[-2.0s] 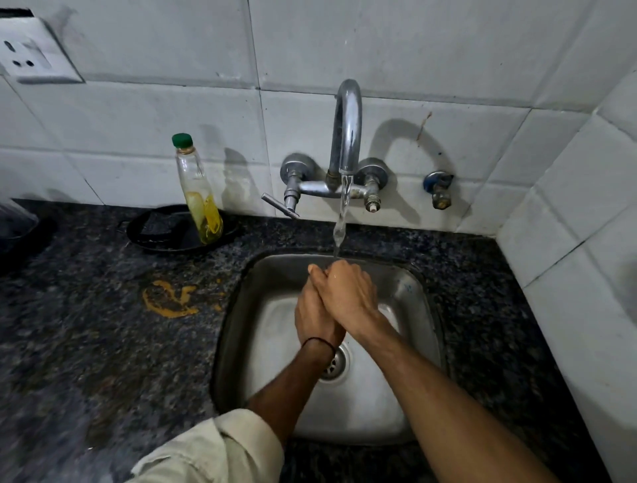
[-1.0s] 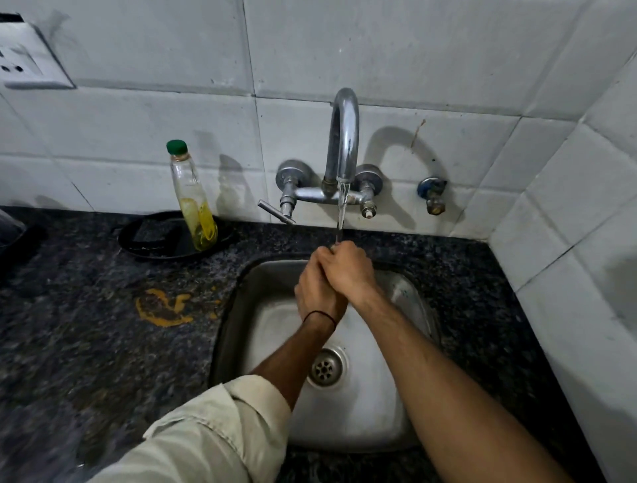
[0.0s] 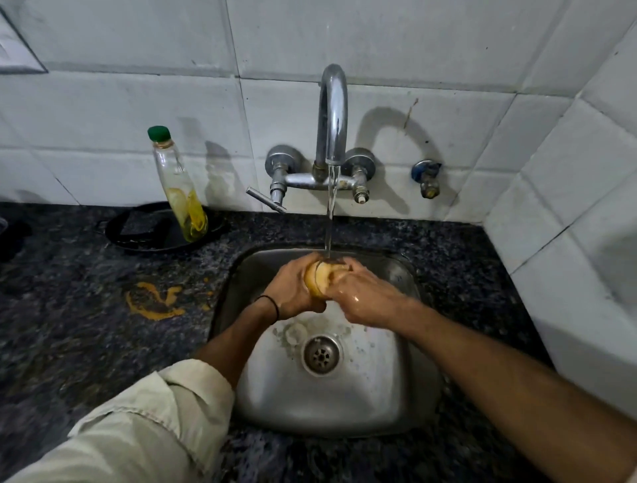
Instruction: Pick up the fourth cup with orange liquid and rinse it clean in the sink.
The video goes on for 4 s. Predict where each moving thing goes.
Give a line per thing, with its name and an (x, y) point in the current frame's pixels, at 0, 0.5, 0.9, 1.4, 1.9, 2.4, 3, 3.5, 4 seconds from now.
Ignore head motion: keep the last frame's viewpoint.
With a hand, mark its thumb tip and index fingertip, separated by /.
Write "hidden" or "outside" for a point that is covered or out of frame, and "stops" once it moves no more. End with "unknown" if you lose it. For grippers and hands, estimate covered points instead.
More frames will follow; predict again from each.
clear drinking glass: (320, 280) (316, 287) (306, 311) (321, 279) (318, 275) (316, 270) (316, 301) (314, 273) (314, 275)
left hand: (326, 306)/(329, 265) (317, 287)/(317, 266) (325, 318)/(319, 312) (339, 275)/(329, 259) (338, 271)/(327, 257) (332, 264)/(325, 255) (338, 296)/(338, 275) (322, 282)/(321, 267) (324, 271)/(326, 268)
right hand: (347, 303)/(318, 284) (320, 265)/(310, 272) (306, 278)/(306, 295) (304, 242)/(315, 268) (298, 237)/(315, 263) (304, 236)/(313, 260) (298, 251)/(310, 279) (306, 296)/(291, 281) (307, 284)/(297, 277)

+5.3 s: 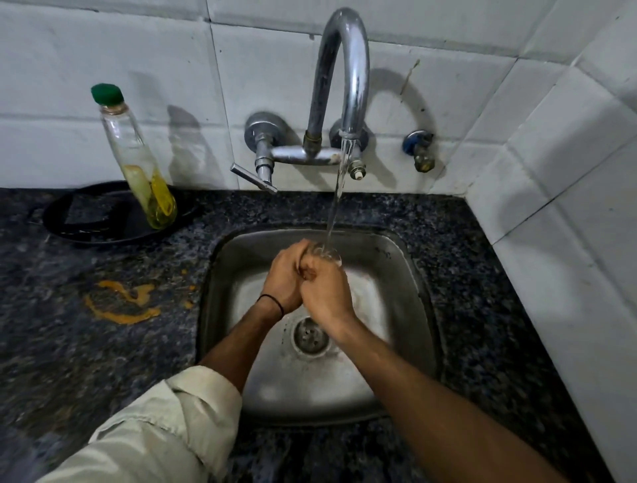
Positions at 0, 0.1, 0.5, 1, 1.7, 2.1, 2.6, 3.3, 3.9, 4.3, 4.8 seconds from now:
clear drinking glass: (318, 264) (310, 266) (318, 284) (303, 310) (319, 255) (329, 254) (322, 251) (320, 279) (314, 291) (313, 276) (313, 284)
left hand: (317, 263)/(317, 262) (322, 273)/(317, 261) (312, 284)/(319, 260) (319, 310)/(327, 300) (326, 227)/(328, 234) (345, 276)/(340, 245) (328, 249)/(324, 247) (312, 297)/(310, 271) (331, 297)/(336, 281) (336, 273)/(332, 252) (333, 283)/(333, 265)
right hand: (304, 277)/(292, 272) (315, 293)/(297, 280) (322, 259)/(300, 261) (298, 265)/(309, 292) (305, 208)/(307, 237) (337, 270)/(323, 265) (304, 244)/(318, 272) (324, 261)/(315, 266) (300, 254)/(307, 274) (301, 230)/(312, 256) (295, 252)/(312, 271)

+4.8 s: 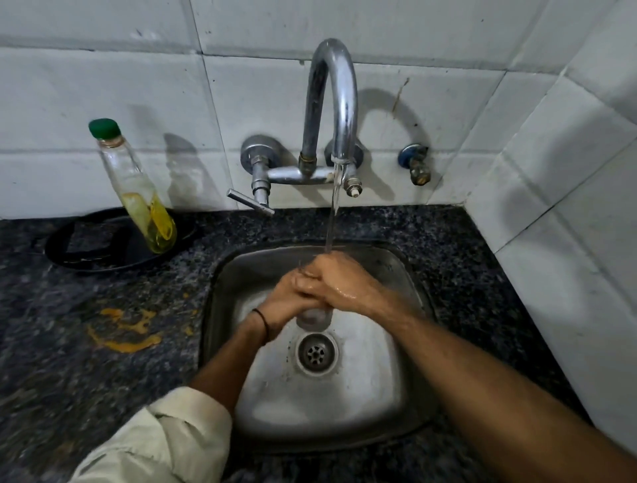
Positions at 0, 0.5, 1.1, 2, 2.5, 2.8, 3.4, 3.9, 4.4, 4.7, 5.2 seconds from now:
clear drinking glass: (315, 304) (308, 303) (307, 300) (320, 299) (312, 274) (312, 281) (308, 286) (316, 277) (317, 293) (291, 270) (316, 273)
left hand: (335, 302)/(334, 283) (336, 304)/(332, 286) (300, 306)/(305, 284) (327, 288)/(335, 292) (332, 288)/(318, 255) (326, 284)/(314, 258) (313, 284)/(311, 264) (326, 278)/(324, 251) (321, 291)/(328, 263) (304, 285)/(301, 252) (273, 197)/(259, 189)
right hand: (294, 273)/(313, 291) (296, 265)/(310, 287) (317, 278)/(298, 289) (303, 253)/(313, 270) (328, 291)/(317, 287) (316, 300)/(305, 300) (296, 292)/(283, 274) (320, 289)/(310, 287) (317, 266)/(316, 282) (303, 252)/(302, 271) (295, 271)/(316, 280)

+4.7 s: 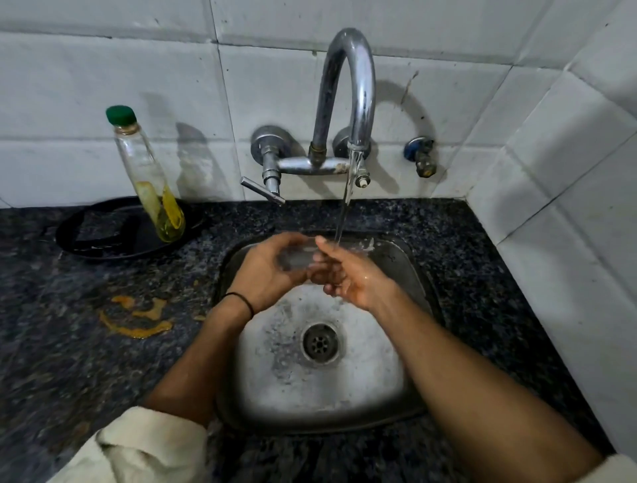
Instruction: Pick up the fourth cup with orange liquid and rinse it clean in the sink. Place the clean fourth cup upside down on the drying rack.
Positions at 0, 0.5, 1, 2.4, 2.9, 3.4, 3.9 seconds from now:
clear drinking glass: (302, 258) (327, 260) (331, 270) (236, 328) outside outside outside
left hand: (314, 273)/(311, 241) (284, 185)/(271, 178) (314, 255)/(304, 244) (155, 348)/(173, 338) outside outside outside
right hand: (313, 241)/(312, 259) (306, 257)/(327, 267) (342, 236)/(338, 247) (221, 357)/(235, 322) outside outside outside

